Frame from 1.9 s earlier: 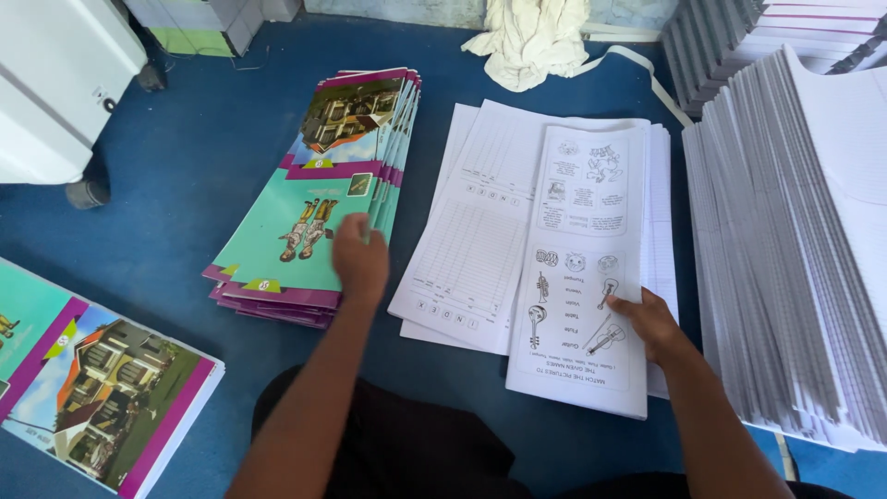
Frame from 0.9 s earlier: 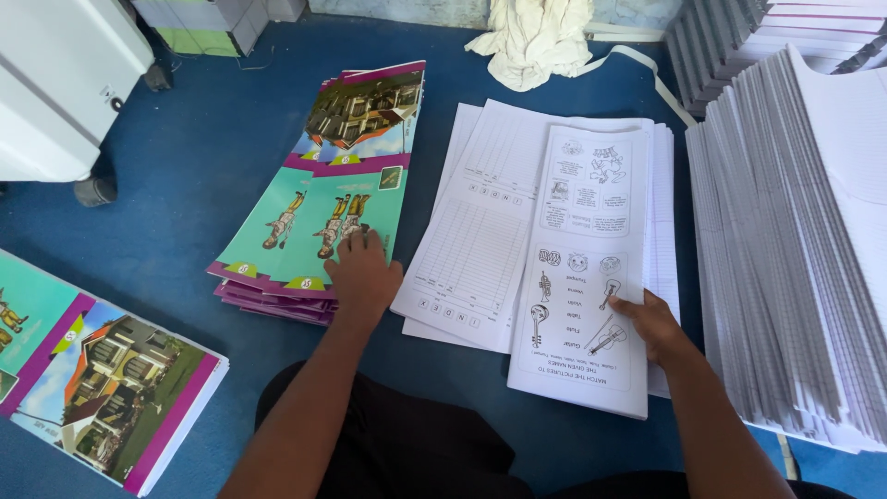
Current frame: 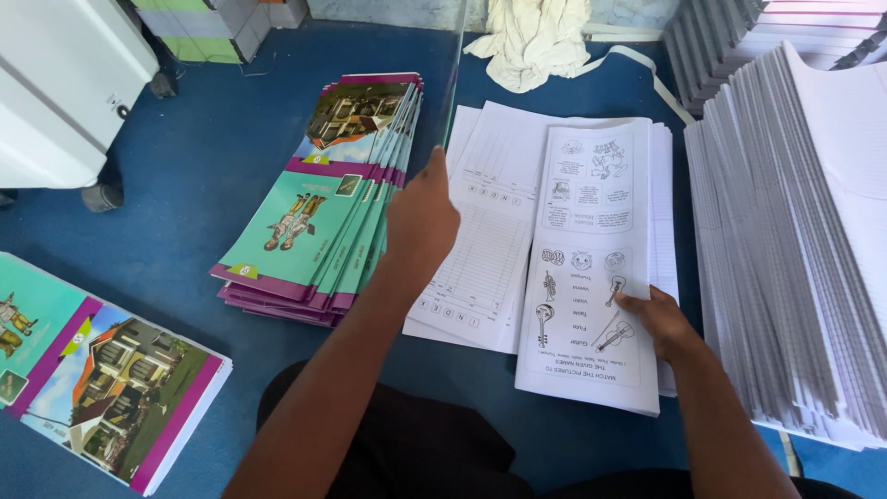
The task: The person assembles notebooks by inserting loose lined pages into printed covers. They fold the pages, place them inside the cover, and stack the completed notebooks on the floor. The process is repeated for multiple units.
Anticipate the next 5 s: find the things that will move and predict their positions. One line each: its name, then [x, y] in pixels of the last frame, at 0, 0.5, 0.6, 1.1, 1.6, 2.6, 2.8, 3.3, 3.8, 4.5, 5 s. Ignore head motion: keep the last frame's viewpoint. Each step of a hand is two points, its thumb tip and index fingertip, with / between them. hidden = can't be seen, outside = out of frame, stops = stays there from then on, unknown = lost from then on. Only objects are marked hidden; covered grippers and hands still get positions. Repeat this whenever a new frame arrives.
teal and purple printed notebook cover: [441, 118] [532, 187] [532, 203] [519, 230] [517, 231] [509, 216] [507, 214] [524, 200] [538, 229] stops
folded bundle of white pages with picture worksheet: [590, 255] [605, 251] [612, 249] [615, 249] [617, 246] [641, 217] [638, 222] [601, 243] [583, 243] [569, 244] [567, 244]
left hand: [441, 198]/[435, 148] [476, 228]/[475, 182] [473, 240]/[469, 199] [462, 294]/[457, 265] [512, 371]/[515, 320] [507, 300]/[512, 293] [492, 289]/[498, 285] [521, 303]/[530, 299] [549, 353]/[549, 338] [477, 278]/[475, 260] [478, 277]/[476, 262]
right hand: [618, 296]/[627, 294] [626, 297]/[634, 293] [630, 294]/[636, 291] [640, 292]/[648, 288] [645, 287]/[652, 281] [665, 262]/[668, 260] [662, 268]/[667, 264] [612, 279]/[615, 277] [595, 281]/[589, 275] [590, 279]/[590, 274] [587, 274]/[587, 275]

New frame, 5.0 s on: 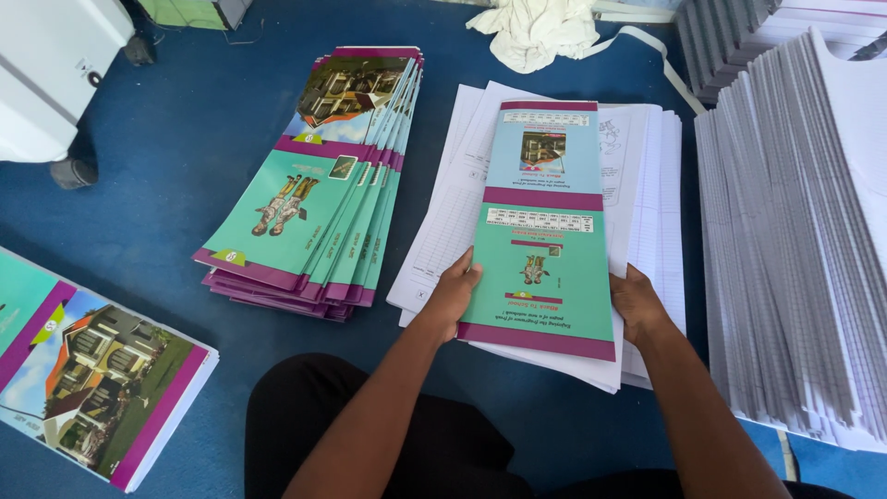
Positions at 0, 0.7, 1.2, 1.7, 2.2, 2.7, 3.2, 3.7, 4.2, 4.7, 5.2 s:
teal and purple printed notebook cover: [542, 216] [548, 220] [552, 222] [556, 225] [552, 225] [554, 224] [543, 222] [547, 236] [549, 241] [560, 233] [556, 251]
folded bundle of white pages with picture worksheet: [572, 233] [564, 233] [559, 236] [559, 239] [551, 239] [551, 238] [542, 233] [546, 241] [546, 246] [557, 245] [555, 256]
left hand: [478, 265]/[475, 249] [484, 266]/[480, 251] [489, 270]/[483, 252] [491, 276]/[487, 255] [488, 269]/[480, 250] [494, 279]/[488, 253] [490, 256]/[480, 227] [493, 239]/[485, 222] [498, 247]/[487, 220] [506, 242]/[512, 237] [517, 272]/[515, 250]
right hand: [592, 266]/[591, 266] [592, 265]/[591, 265] [592, 268]/[593, 267] [592, 274]/[592, 270] [588, 273]/[585, 272] [582, 267]/[587, 271] [581, 247]/[576, 255] [586, 253]/[578, 256] [578, 267]/[583, 249] [641, 220]/[610, 236] [595, 255]/[594, 251]

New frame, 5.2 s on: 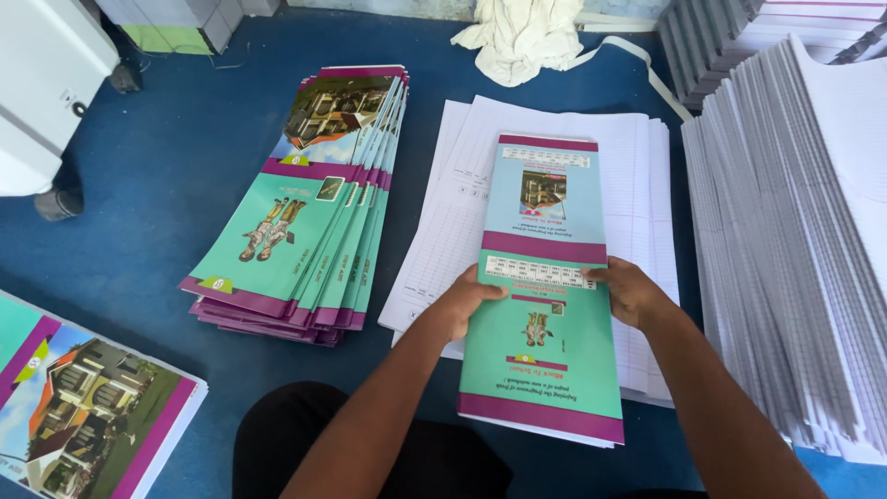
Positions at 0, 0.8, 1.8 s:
teal and purple printed notebook cover: [543, 266] [587, 143] [575, 159]
left hand: [505, 290]/[503, 267] [524, 210]/[519, 183] [514, 240]/[511, 213]
right hand: [581, 269]/[581, 264] [632, 176]/[644, 152] [609, 224]/[615, 200]

